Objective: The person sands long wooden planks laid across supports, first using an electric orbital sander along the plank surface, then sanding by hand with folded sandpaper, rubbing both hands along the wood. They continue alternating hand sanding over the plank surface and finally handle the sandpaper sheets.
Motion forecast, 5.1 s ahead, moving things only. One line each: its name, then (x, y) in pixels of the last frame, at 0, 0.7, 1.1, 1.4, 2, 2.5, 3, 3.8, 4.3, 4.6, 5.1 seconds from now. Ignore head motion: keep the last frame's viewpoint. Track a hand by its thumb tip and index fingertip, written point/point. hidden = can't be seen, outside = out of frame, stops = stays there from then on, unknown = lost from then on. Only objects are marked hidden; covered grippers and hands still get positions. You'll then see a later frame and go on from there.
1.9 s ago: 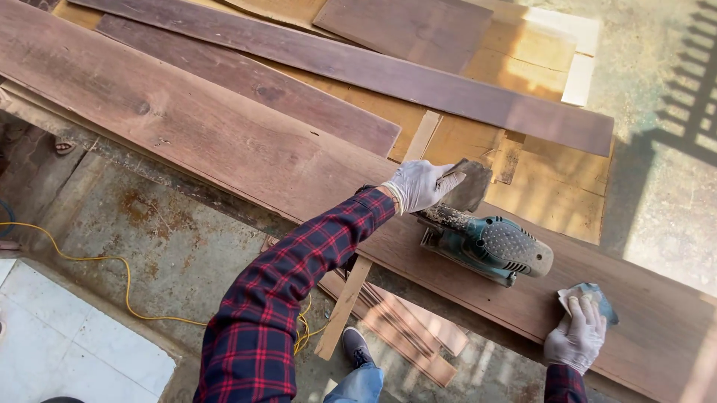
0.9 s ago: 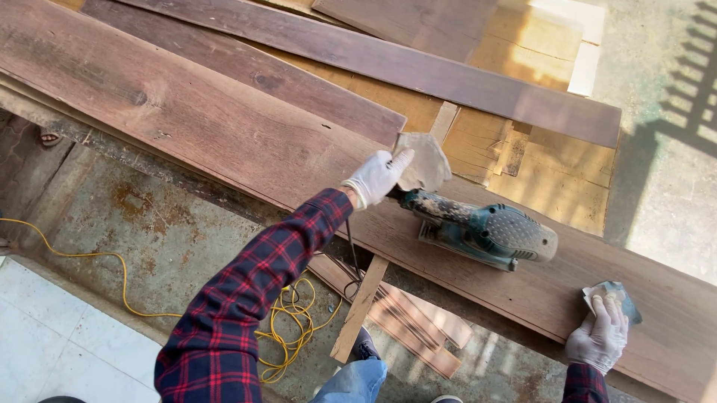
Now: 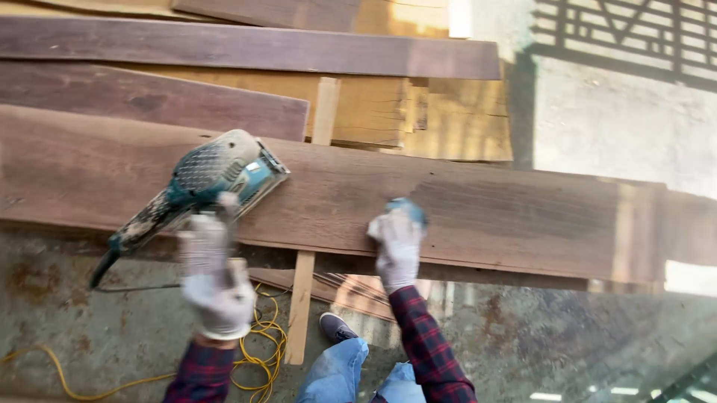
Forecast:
crumpled gray-blue sandpaper: (227, 246) (435, 219) (441, 214) (436, 219) (437, 222) (435, 213) (436, 202) (455, 205) (539, 227) stops
folded blue sandpaper: (403, 217) (602, 262) (553, 239) (606, 231) (547, 215) (483, 226) (477, 192) (652, 229) (638, 249) (655, 250) (690, 248)
left hand: (234, 257)/(221, 222) (439, 244)/(453, 213) (450, 241)/(454, 205) (443, 245)/(447, 209) (445, 248)/(449, 210) (441, 242)/(448, 202) (446, 232)/(448, 190) (472, 235)/(473, 196) (540, 258)/(554, 219) stops
right hand: (407, 239)/(400, 218) (580, 261)/(585, 245) (550, 255)/(550, 232) (586, 239)/(590, 223) (560, 227)/(560, 203) (500, 244)/(498, 219) (487, 213)/(487, 187) (619, 224)/(623, 210) (611, 263)/(615, 244) (627, 262)/(625, 244) (653, 246)/(658, 233)

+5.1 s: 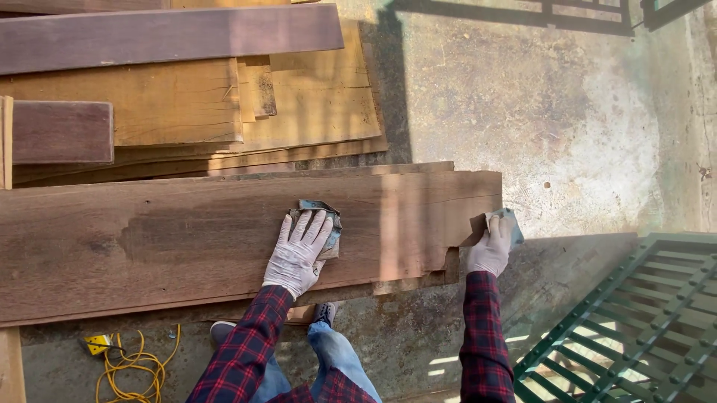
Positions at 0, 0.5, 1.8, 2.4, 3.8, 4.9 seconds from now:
crumpled gray-blue sandpaper: (317, 227) (318, 227) (344, 250) (179, 228) (77, 206) (73, 217)
folded blue sandpaper: (504, 228) (488, 191) (437, 249) (453, 256) (179, 205) (193, 202)
left hand: (322, 262)/(329, 218) (326, 262)/(330, 219) (344, 277)/(359, 243) (204, 254)/(194, 216) (108, 237)/(83, 197) (100, 245)/(81, 205)
right hand: (473, 228)/(477, 213) (453, 188)/(458, 172) (418, 267)/(415, 247) (424, 251)/(427, 242) (184, 230)/(168, 201) (209, 226)/(186, 194)

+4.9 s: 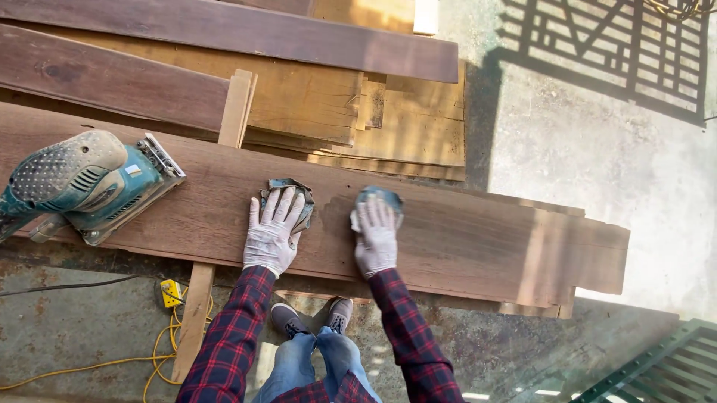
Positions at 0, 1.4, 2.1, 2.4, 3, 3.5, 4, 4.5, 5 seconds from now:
crumpled gray-blue sandpaper: (288, 205) (346, 213) (405, 228) (406, 228) (406, 231) (404, 231) (402, 233) (399, 230) (396, 226)
folded blue sandpaper: (378, 209) (564, 262) (459, 285) (529, 292) (435, 274) (463, 257) (470, 231) (541, 220) (558, 240)
left hand: (299, 232)/(301, 195) (355, 243)/(362, 206) (405, 256)/(423, 224) (406, 256)/(424, 224) (405, 259)/(422, 226) (404, 259)/(420, 225) (402, 261)/(420, 225) (399, 258)/(417, 223) (396, 259)/(414, 221)
right hand: (382, 232)/(378, 202) (531, 253)/(540, 240) (457, 301)/(461, 276) (501, 295)/(512, 278) (435, 290)/(436, 264) (460, 270)/(460, 246) (467, 245)/(469, 220) (535, 227)/(539, 207) (547, 248)/(554, 230)

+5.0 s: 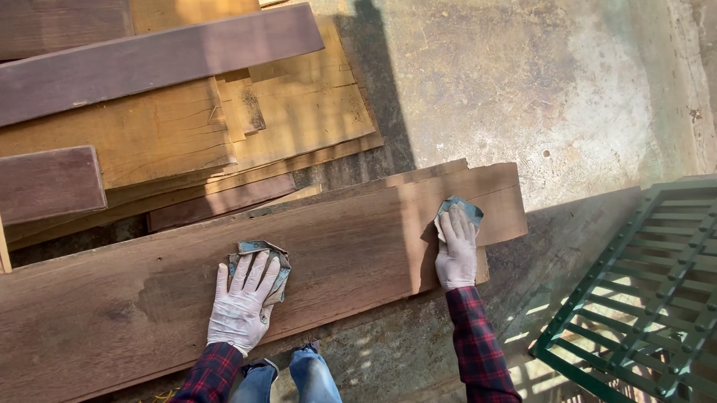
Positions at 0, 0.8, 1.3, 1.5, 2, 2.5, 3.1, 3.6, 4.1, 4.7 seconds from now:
crumpled gray-blue sandpaper: (260, 270) (258, 270) (264, 266) (268, 266) (226, 262) (28, 312) (14, 312) stops
folded blue sandpaper: (458, 218) (459, 219) (387, 212) (470, 212) (351, 241) (121, 248) (150, 224) (105, 235) (327, 217) (341, 238)
left hand: (273, 304)/(279, 258) (273, 301)/(277, 257) (273, 297)/(276, 255) (279, 302)/(282, 258) (240, 292)/(230, 256) (63, 327)/(27, 297) (50, 330)/(11, 297) (53, 327)/(12, 295) stops
right hand: (450, 230)/(451, 209) (462, 235)/(457, 212) (390, 229)/(379, 207) (440, 212)/(444, 198) (343, 261)/(332, 242) (139, 278)/(102, 252) (152, 248)/(122, 223) (112, 264)/(76, 238) (301, 220)/(299, 201) (321, 250)/(316, 231)

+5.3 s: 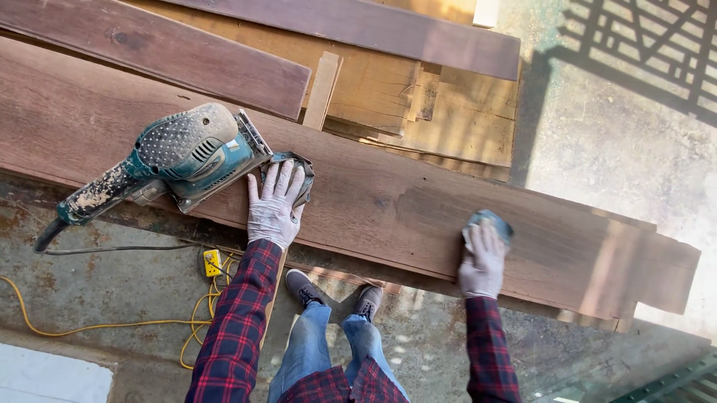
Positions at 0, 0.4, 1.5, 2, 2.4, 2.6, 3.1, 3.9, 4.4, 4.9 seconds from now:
crumpled gray-blue sandpaper: (288, 178) (347, 189) (375, 190) (378, 185) (371, 188) (371, 187) (374, 194) (366, 192) (375, 197) (283, 184)
folded blue sandpaper: (487, 232) (391, 230) (354, 246) (431, 268) (430, 270) (461, 279) (518, 283) (459, 250) (533, 249) (531, 238)
left hand: (304, 206)/(302, 168) (350, 215)/(353, 178) (382, 207)/(386, 192) (383, 208)/(388, 192) (376, 211)/(382, 191) (378, 214)/(387, 188) (379, 220)/(389, 188) (373, 222)/(382, 189) (379, 224)/(388, 190) (299, 211)/(304, 178)
right hand: (469, 250)/(469, 226) (388, 253)/(384, 223) (342, 274)/(326, 254) (426, 289)/(408, 265) (433, 295)/(416, 272) (448, 297)/(437, 274) (499, 297)/(497, 274) (463, 270)/(467, 246) (503, 253)/(512, 236) (501, 243)/(506, 225)

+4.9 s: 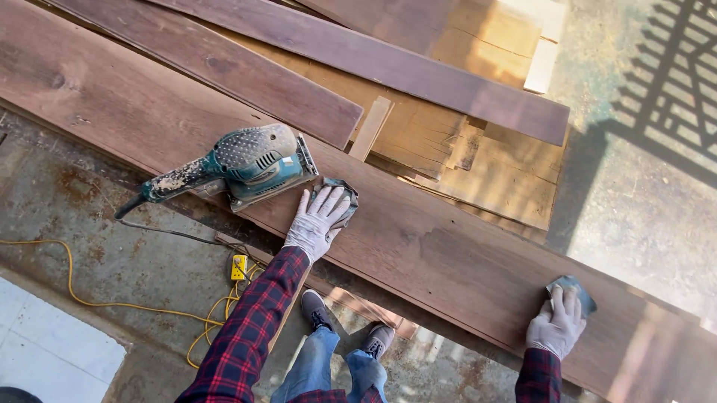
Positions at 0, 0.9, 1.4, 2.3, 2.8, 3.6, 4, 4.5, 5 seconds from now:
crumpled gray-blue sandpaper: (336, 203) (305, 188) (304, 190) (301, 187) (301, 188) (307, 191) (305, 189) (310, 193) (365, 215)
folded blue sandpaper: (571, 298) (466, 220) (478, 225) (490, 266) (445, 251) (473, 307) (348, 257) (366, 261) (402, 268)
left hand: (346, 230)/(357, 201) (316, 216)/(307, 181) (315, 217)/(306, 182) (308, 206)/(302, 184) (302, 202)/(301, 187) (310, 204)/(305, 185) (309, 207)/(304, 187) (319, 213)/(314, 189) (374, 243)/(376, 209)
right hand: (538, 297)/(546, 279) (442, 233)/(440, 206) (461, 246)/(459, 218) (466, 274)/(468, 249) (436, 275)/(427, 246) (450, 320)/(448, 291) (345, 283)/(335, 259) (373, 289)/(355, 263) (404, 300)/(403, 265)

